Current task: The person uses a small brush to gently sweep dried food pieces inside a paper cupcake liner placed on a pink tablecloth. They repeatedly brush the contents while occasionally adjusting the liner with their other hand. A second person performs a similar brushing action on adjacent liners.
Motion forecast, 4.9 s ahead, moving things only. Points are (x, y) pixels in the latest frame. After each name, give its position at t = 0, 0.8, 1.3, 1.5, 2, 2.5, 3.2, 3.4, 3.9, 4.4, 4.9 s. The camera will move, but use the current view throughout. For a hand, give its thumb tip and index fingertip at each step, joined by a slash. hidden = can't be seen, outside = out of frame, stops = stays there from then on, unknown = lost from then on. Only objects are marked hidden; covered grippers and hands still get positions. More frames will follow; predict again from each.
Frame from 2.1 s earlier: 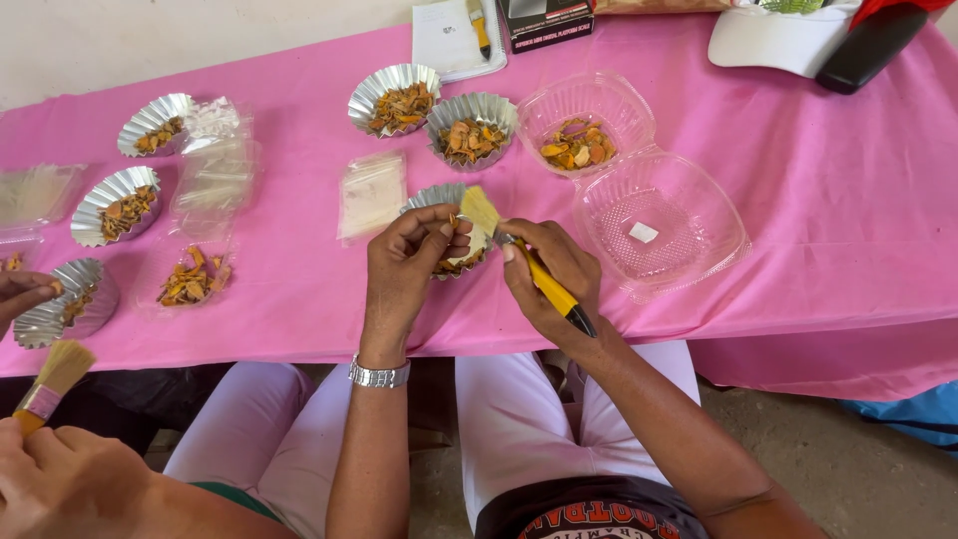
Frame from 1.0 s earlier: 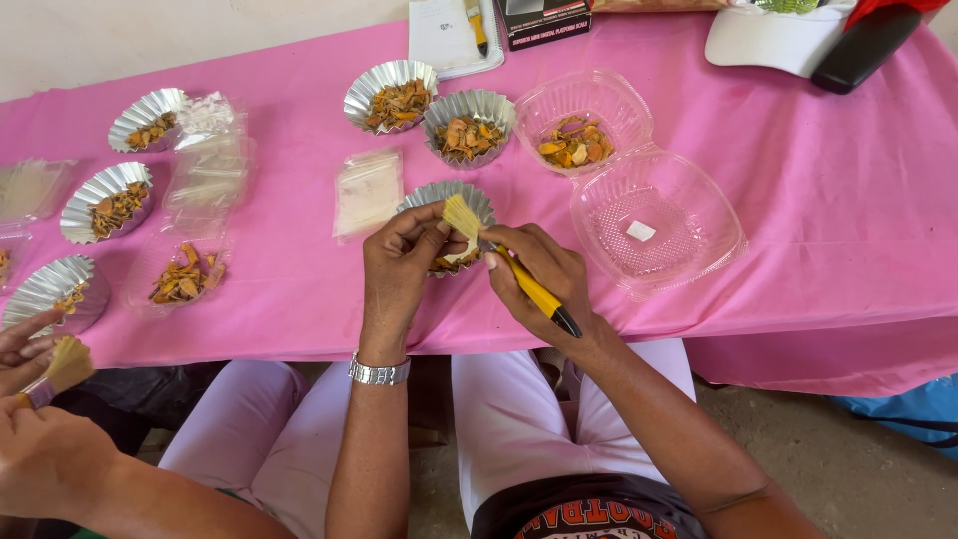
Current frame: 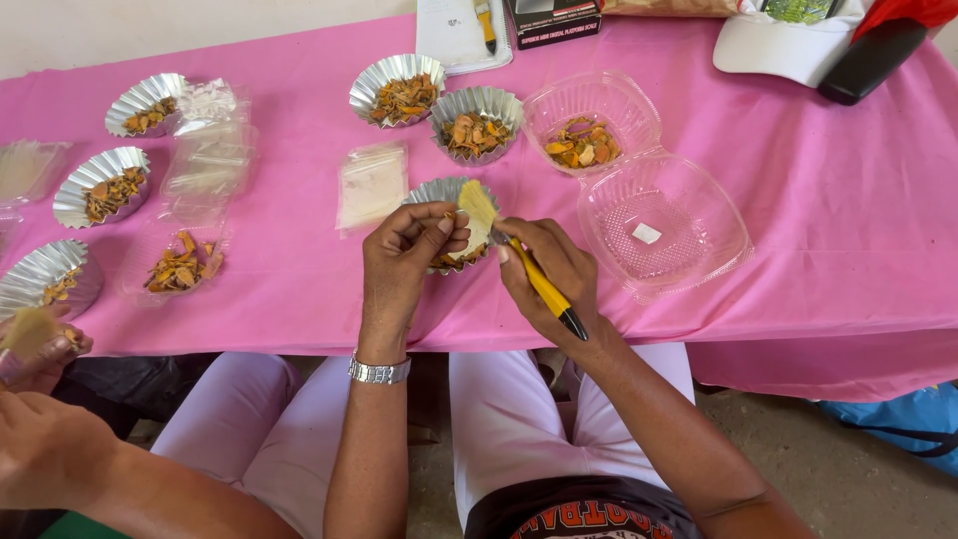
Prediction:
yellow-handled paintbrush: (525, 260) (528, 248) (487, 234) (485, 235) (480, 236) (478, 229) (490, 232) (492, 231) (503, 236) (487, 260) (487, 270)
left hand: (449, 222)/(451, 205) (452, 233)/(456, 216) (442, 226)/(447, 209) (441, 228)/(445, 210) (442, 227)/(447, 216) (435, 227)/(441, 220) (437, 220)/(446, 213) (445, 223)/(453, 217) (445, 208)/(455, 198) (549, 87)/(567, 105) (559, 81)/(584, 80)
right hand: (505, 246)/(496, 223) (506, 238)/(497, 213) (465, 226)/(456, 211) (463, 228)/(451, 212) (456, 232)/(449, 223) (449, 227)/(443, 225) (466, 222)/(459, 208) (470, 219)/(463, 207) (483, 216)/(481, 214) (467, 240)/(482, 228) (496, 253)/(492, 248)

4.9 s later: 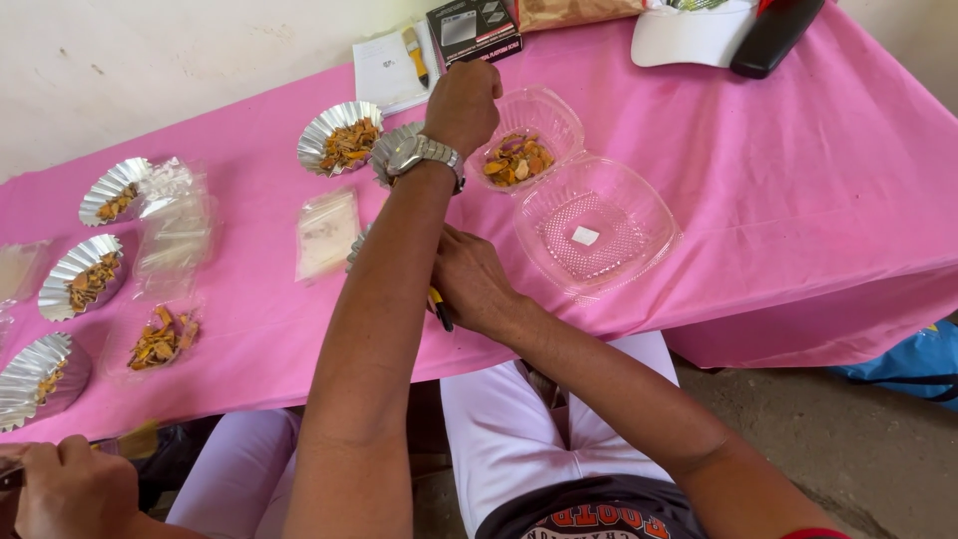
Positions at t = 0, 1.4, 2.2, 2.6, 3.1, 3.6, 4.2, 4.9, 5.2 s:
yellow-handled paintbrush: (434, 296) (443, 237) (441, 251) (445, 248) (462, 236) (487, 208) (446, 265) (418, 293) (419, 290)
thin orange dried food sliver: hidden hidden hidden hidden (400, 211) (397, 218) (370, 275) (369, 290) (362, 282)
left hand: (477, 107)/(499, 102) (395, 246)/(405, 250) (413, 205)/(402, 215) (406, 210)/(405, 209) (396, 223)/(400, 212) (386, 227)/(378, 221) (363, 289)/(355, 291) stops
right hand: (441, 279)/(434, 275) (429, 234)/(412, 221) (416, 242)/(402, 223) (424, 239)/(413, 213) (440, 227)/(447, 206) (454, 206)/(467, 183) (422, 269)/(420, 248) (398, 296)/(387, 281) (400, 290)/(390, 273)

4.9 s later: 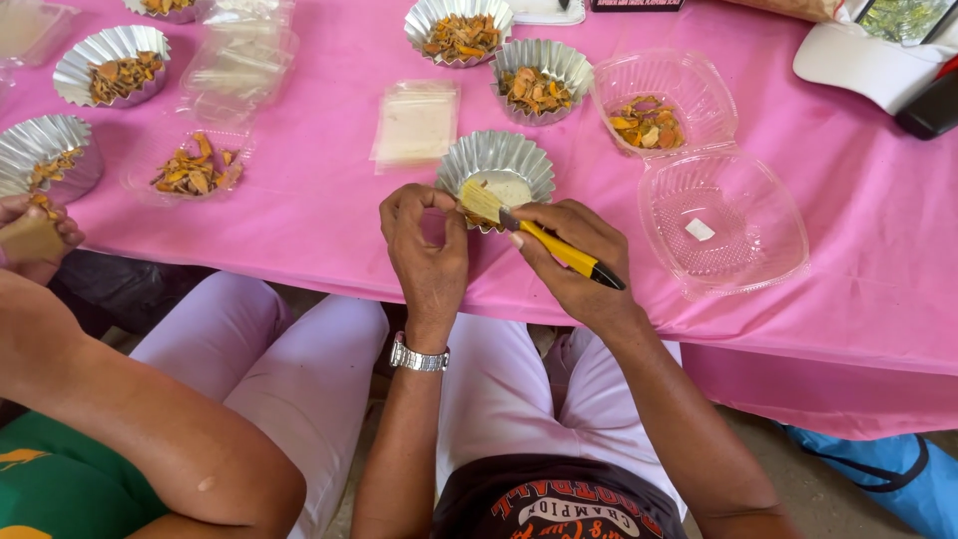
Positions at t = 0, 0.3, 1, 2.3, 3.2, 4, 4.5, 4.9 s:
yellow-handled paintbrush: (539, 235) (545, 232) (565, 236) (539, 247) (558, 243) (536, 258) (534, 261) (554, 251)
thin orange dried food sliver: (465, 211) (463, 201) (476, 189) (469, 203) (476, 192) (466, 201) (469, 197) (473, 198)
left hand: (453, 208)/(449, 212) (453, 207)/(447, 211) (454, 213)/(467, 195) (458, 209)/(458, 204) (457, 206)/(467, 194) (453, 205)/(457, 194) stops
right hand: (514, 230)/(514, 210) (522, 225)/(522, 203) (541, 220)/(549, 205) (520, 247)/(521, 222) (543, 238)/(547, 213) (519, 258)/(517, 230) (513, 260)/(512, 234) (541, 243)/(542, 221)

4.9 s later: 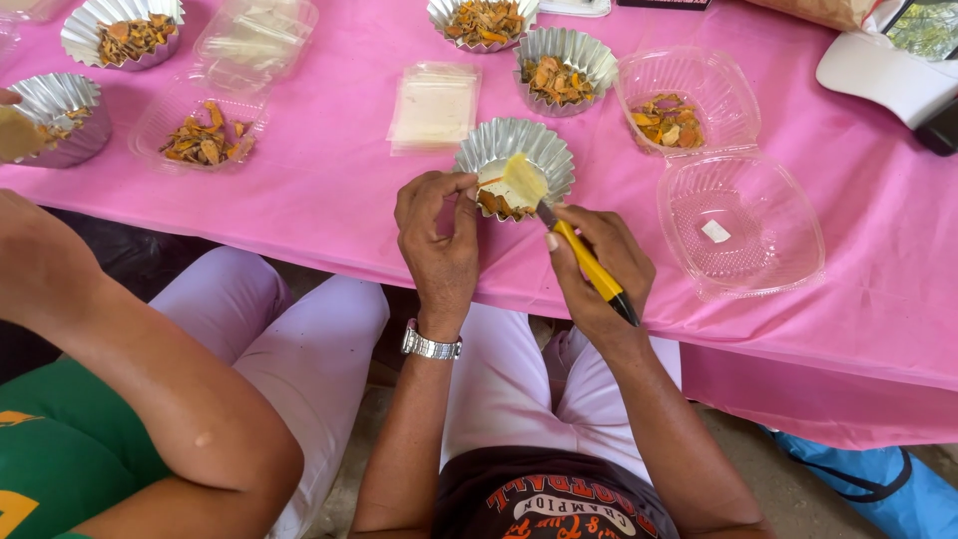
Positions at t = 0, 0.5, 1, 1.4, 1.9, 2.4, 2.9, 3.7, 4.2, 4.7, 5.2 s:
yellow-handled paintbrush: (570, 238) (563, 238) (549, 244) (560, 241) (547, 247) (563, 241) (570, 237) (567, 242) (559, 244) (553, 246) (573, 234)
left hand: (468, 190)/(472, 178) (469, 190)/(476, 187) (471, 193)/(471, 190) (477, 193)/(476, 188) (477, 198)/(478, 191) stops
right hand: (557, 229)/(560, 208) (547, 232)/(551, 208) (531, 243)/(532, 217) (545, 235)/(545, 214) (529, 241)/(529, 220) (545, 234)/(549, 210) (554, 228)/(557, 207) (552, 236)/(555, 213) (543, 237)/(546, 216) (535, 241)/(536, 216) (559, 226)/(560, 204)

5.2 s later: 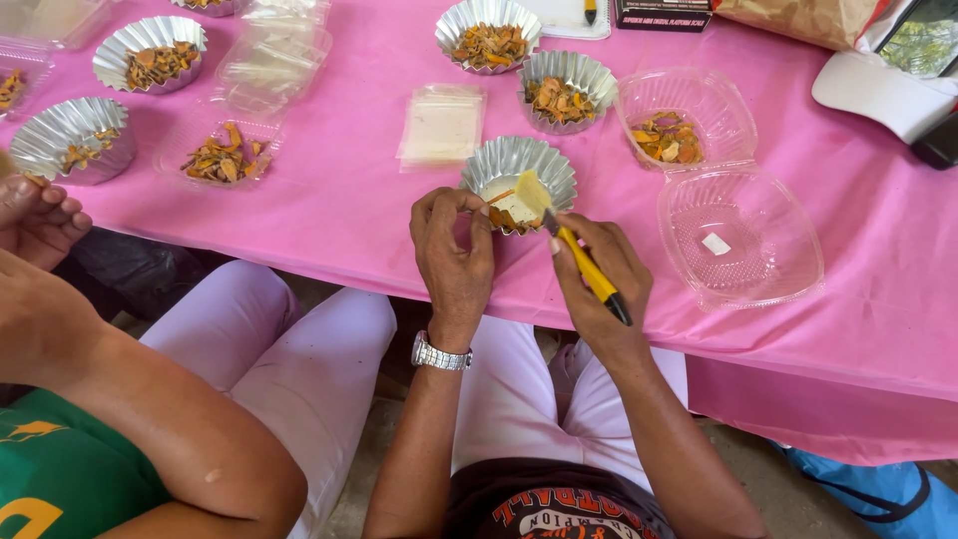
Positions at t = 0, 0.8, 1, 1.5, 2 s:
yellow-handled paintbrush: (573, 246) (579, 242) (554, 260) (589, 242) (594, 245)
thin orange dried food sliver: (500, 196) (501, 195) (503, 196) (503, 193) (648, 114)
left hand: (480, 212)/(482, 210) (477, 211)/(483, 209) (478, 212)/(482, 209) (476, 209)/(482, 203) (620, 83)/(647, 100)
right hand: (561, 238)/(561, 217) (563, 232)/(565, 212) (537, 257)/(534, 236) (576, 234)/(577, 211) (577, 240)/(581, 216)

